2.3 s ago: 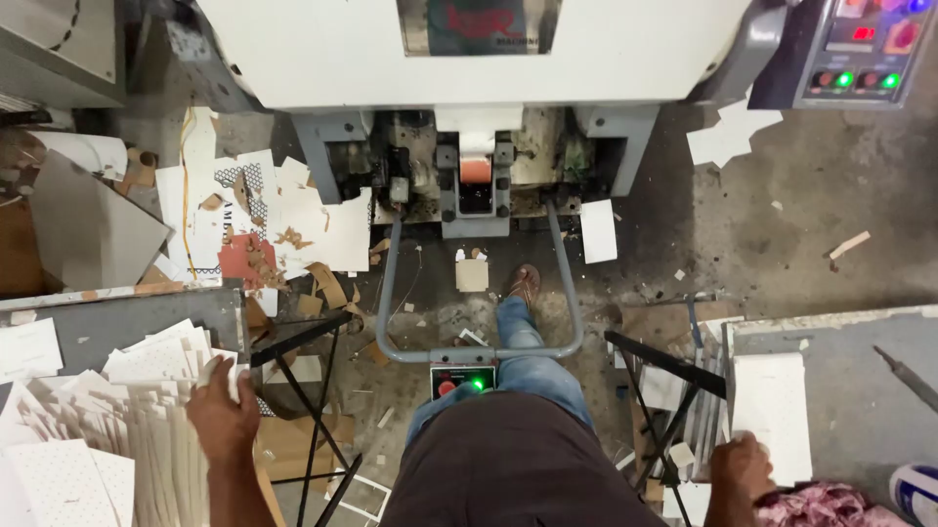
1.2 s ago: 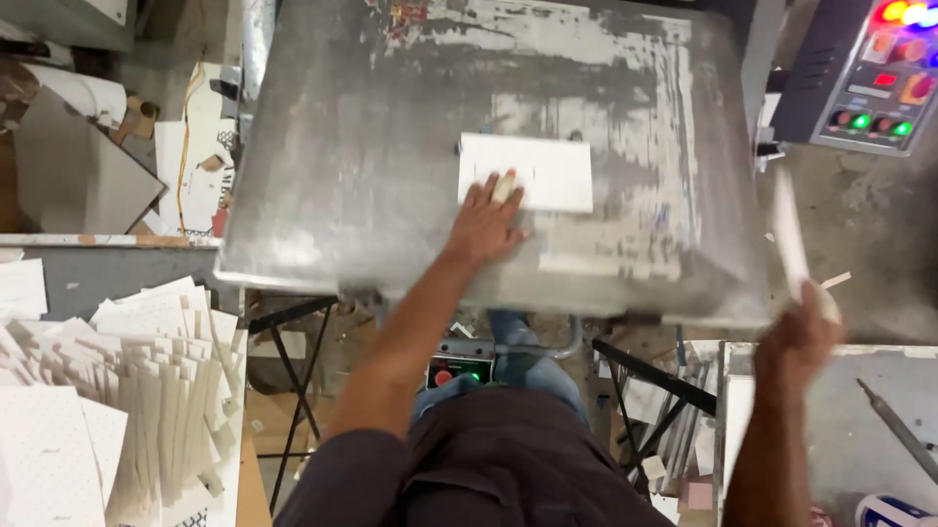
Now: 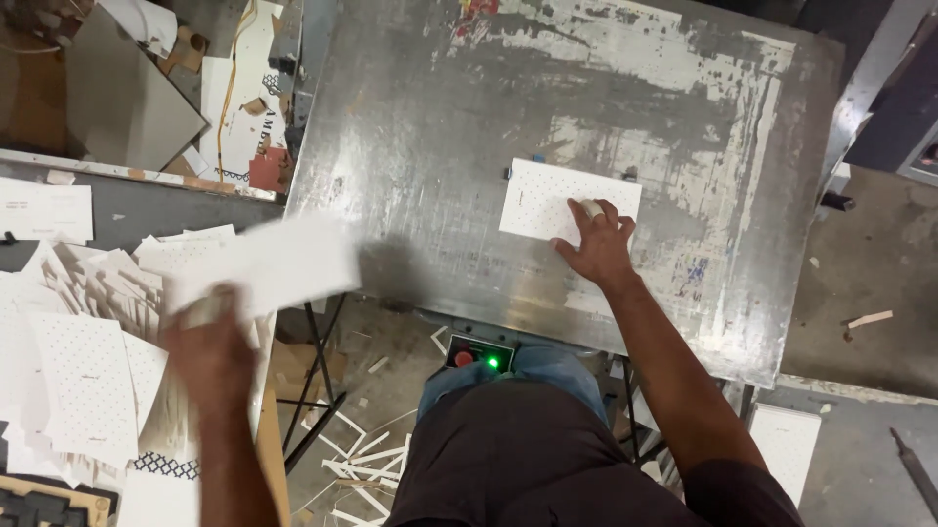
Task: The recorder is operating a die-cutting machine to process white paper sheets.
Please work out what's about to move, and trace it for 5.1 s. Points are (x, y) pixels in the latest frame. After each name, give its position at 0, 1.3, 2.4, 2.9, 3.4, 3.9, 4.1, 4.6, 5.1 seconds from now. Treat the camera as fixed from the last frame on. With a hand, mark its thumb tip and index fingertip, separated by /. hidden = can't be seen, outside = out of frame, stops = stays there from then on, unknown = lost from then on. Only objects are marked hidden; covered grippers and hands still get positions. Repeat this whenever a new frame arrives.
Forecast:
white paper sheet: (264, 266) (65, 352) (72, 378) (72, 378) (72, 378) hidden hidden hidden hidden
white paper sheet: (569, 208) hidden (597, 168) (530, 283) (446, 294) (44, 330) (73, 372) (81, 367) (81, 367)
white paper sheet: hidden (774, 454) (865, 291) (596, 214) (577, 195) (585, 155) (615, 61) stops
left hand: (227, 321)/(236, 289) (116, 354)/(96, 363) (580, 229)/(579, 180) (488, 318)/(512, 294) (404, 320)/(425, 292) (58, 406)/(67, 403) (107, 400)/(99, 392) (154, 352)/(142, 329) (282, 273)/(281, 249)
right hand: (554, 244)/(573, 203) (756, 477)/(762, 487) (859, 349)/(859, 333) (586, 249)/(575, 222) (568, 233)/(555, 205) (561, 189)/(573, 156) (705, 145)/(727, 121) (713, 423)/(790, 445) (780, 487)/(779, 498)

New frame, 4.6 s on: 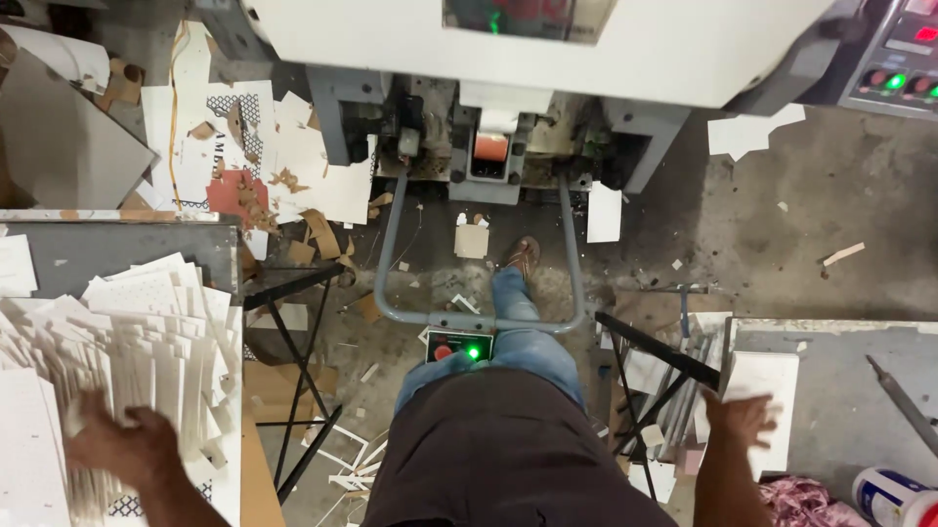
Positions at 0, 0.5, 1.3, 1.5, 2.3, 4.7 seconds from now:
white paper sheet: (546, 51) (546, 51) (546, 51) (533, 185) (439, 293) outside
white paper sheet: (762, 403) (765, 398) (843, 390) (799, 227) (527, 178) outside
left hand: (126, 416)/(108, 395) (246, 314)/(240, 290) (514, 216)/(534, 184) (533, 263)/(519, 212) (403, 324)/(425, 299) (388, 289)/(402, 266)
right hand: (700, 385)/(773, 394) (770, 436)/(771, 446) (845, 420)/(829, 431) (802, 274)/(797, 268) (538, 211)/(526, 191) (865, 409)/(857, 418)

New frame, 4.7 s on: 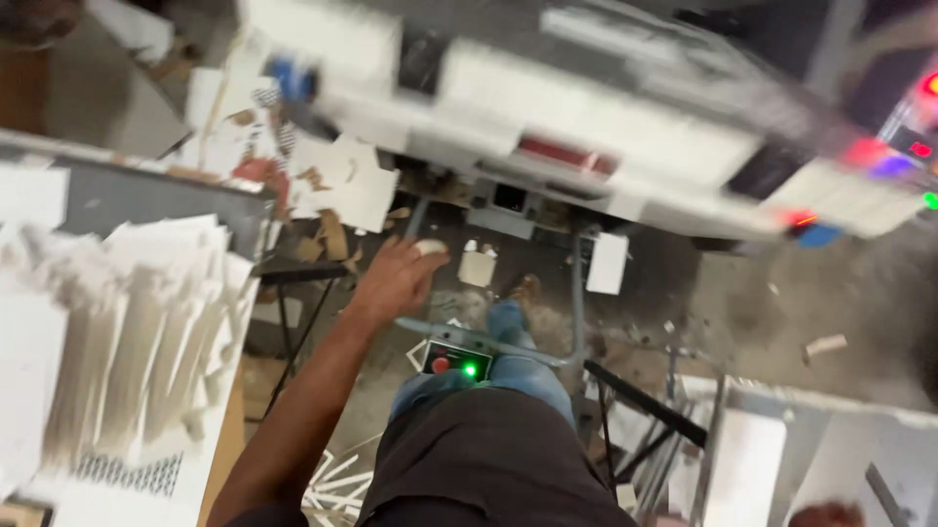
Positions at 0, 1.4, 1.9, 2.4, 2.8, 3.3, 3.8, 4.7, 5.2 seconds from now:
white paper sheet: (623, 41) (397, 300) outside outside outside outside outside outside hidden
white paper sheet: (835, 468) (559, 211) (565, 136) hidden hidden hidden (556, 165) (441, 316) (200, 275)
white paper sheet: hidden hidden hidden hidden (728, 342) (754, 414) (827, 411) (524, 222) (521, 219)
left hand: (425, 279)/(444, 260) (374, 322)/(396, 296) outside (254, 319)/(245, 280) (352, 350)/(362, 327) (390, 300)/(407, 282) (518, 250)/(539, 219) (408, 347)/(430, 326) (158, 313)/(172, 305)
right hand: (869, 497)/(859, 506) (564, 249)/(558, 223) (618, 192)/(631, 166) unknown

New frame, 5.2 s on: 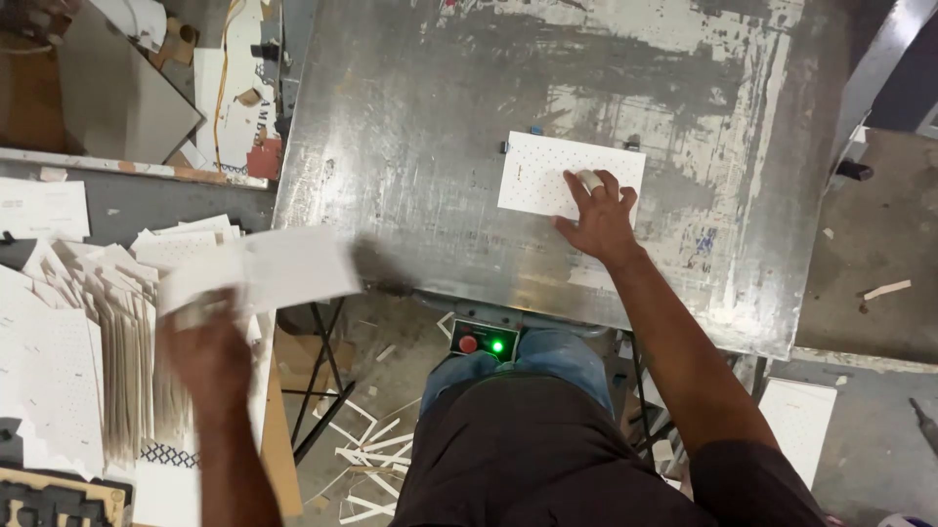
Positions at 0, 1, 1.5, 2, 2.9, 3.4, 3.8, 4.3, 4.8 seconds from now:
white paper sheet: (261, 274) (44, 384) (44, 384) (44, 384) (44, 384) (44, 384) hidden hidden hidden
white paper sheet: (570, 179) hidden hidden outside (520, 277) (380, 286) (47, 333) (49, 357) (66, 379)
white paper sheet: hidden (777, 413) hidden hidden (574, 184) (570, 178) (590, 117) hidden hidden
left hand: (219, 312)/(230, 302) (156, 373)/(141, 350) (282, 272)/(283, 245) (503, 190)/(532, 164) (484, 302)/(502, 282) (346, 310)/(362, 282) (40, 385)/(47, 372) (106, 419)/(75, 395) (225, 315)/(221, 292)
right hand: (556, 222)/(569, 175) (733, 396)/(788, 387) unknown

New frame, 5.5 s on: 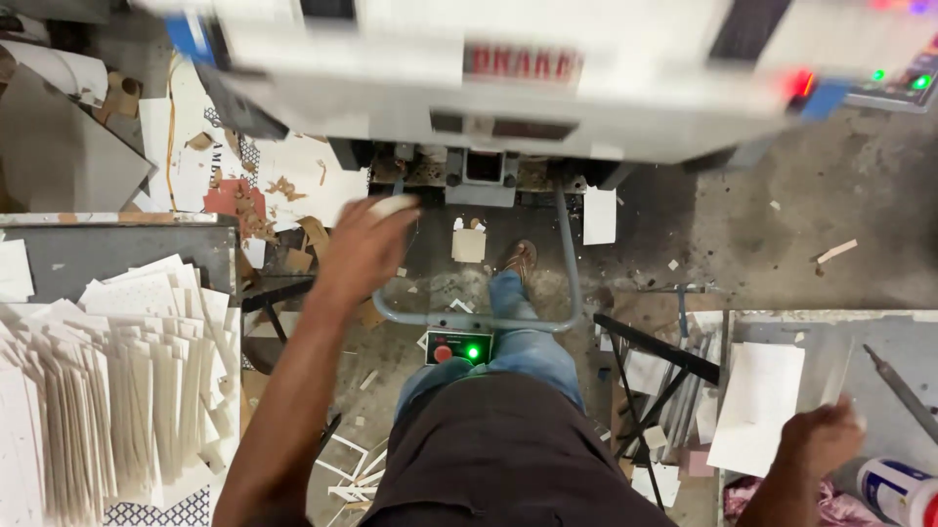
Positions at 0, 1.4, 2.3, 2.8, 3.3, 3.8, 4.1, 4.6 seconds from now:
white paper sheet: hidden (303, 280) outside outside stops
white paper sheet: (835, 373) (513, 176) hidden hidden hidden (528, 95) (521, 194) (456, 285)
white paper sheet: hidden hidden (766, 397) (753, 388) (744, 397) (860, 262) (676, 169) (518, 180)
left hand: (395, 235)/(414, 211) (268, 335)/(283, 305) (61, 492)/(22, 473) (195, 348)/(193, 325) (296, 282)/(301, 259) (508, 186)/(528, 151) (521, 266)/(507, 215) (420, 320)/(440, 296)
right hand: (834, 405)/(827, 405) (523, 218)/(508, 190) (706, 257)/(729, 241) (730, 419)/(729, 431) (745, 424)/(742, 436) (842, 333)/(845, 323) (690, 210)/(685, 205) (528, 217)/(514, 197)

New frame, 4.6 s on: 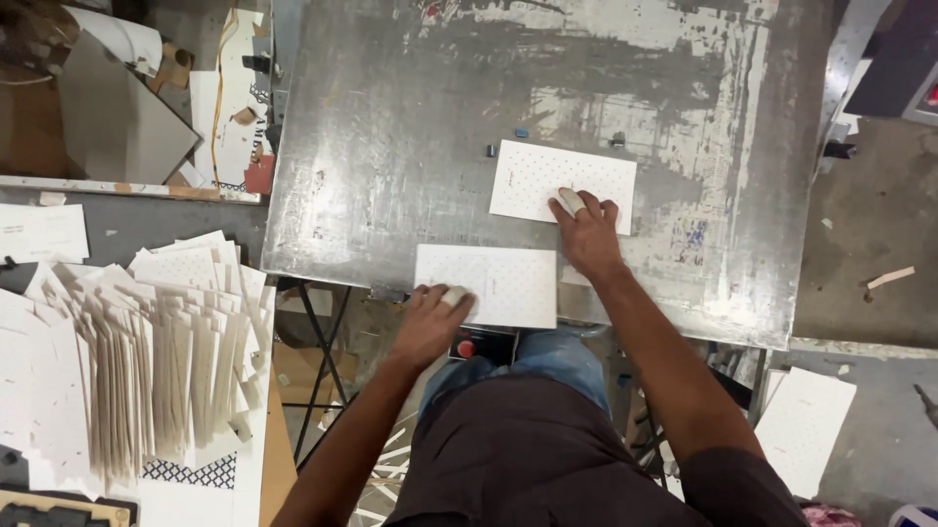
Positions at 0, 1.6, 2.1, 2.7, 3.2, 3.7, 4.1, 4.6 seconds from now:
white paper sheet: (487, 285) (63, 384) (63, 384) (63, 384) (63, 384) (63, 384) (63, 384) hidden
white paper sheet: (563, 186) hidden hidden (623, 22) (586, 181) (553, 253) (436, 292) (49, 362)
white paper sheet: (803, 427) hidden hidden (781, 417) (920, 392) (716, 199) (570, 186) (587, 42)
left hand: (447, 317)/(469, 295) (213, 363)/(191, 334) (311, 325)/(303, 293) (463, 249)/(485, 226) (572, 261)/(560, 205) (530, 321)/(528, 268) (394, 317)/(415, 292) (66, 428)/(62, 412)

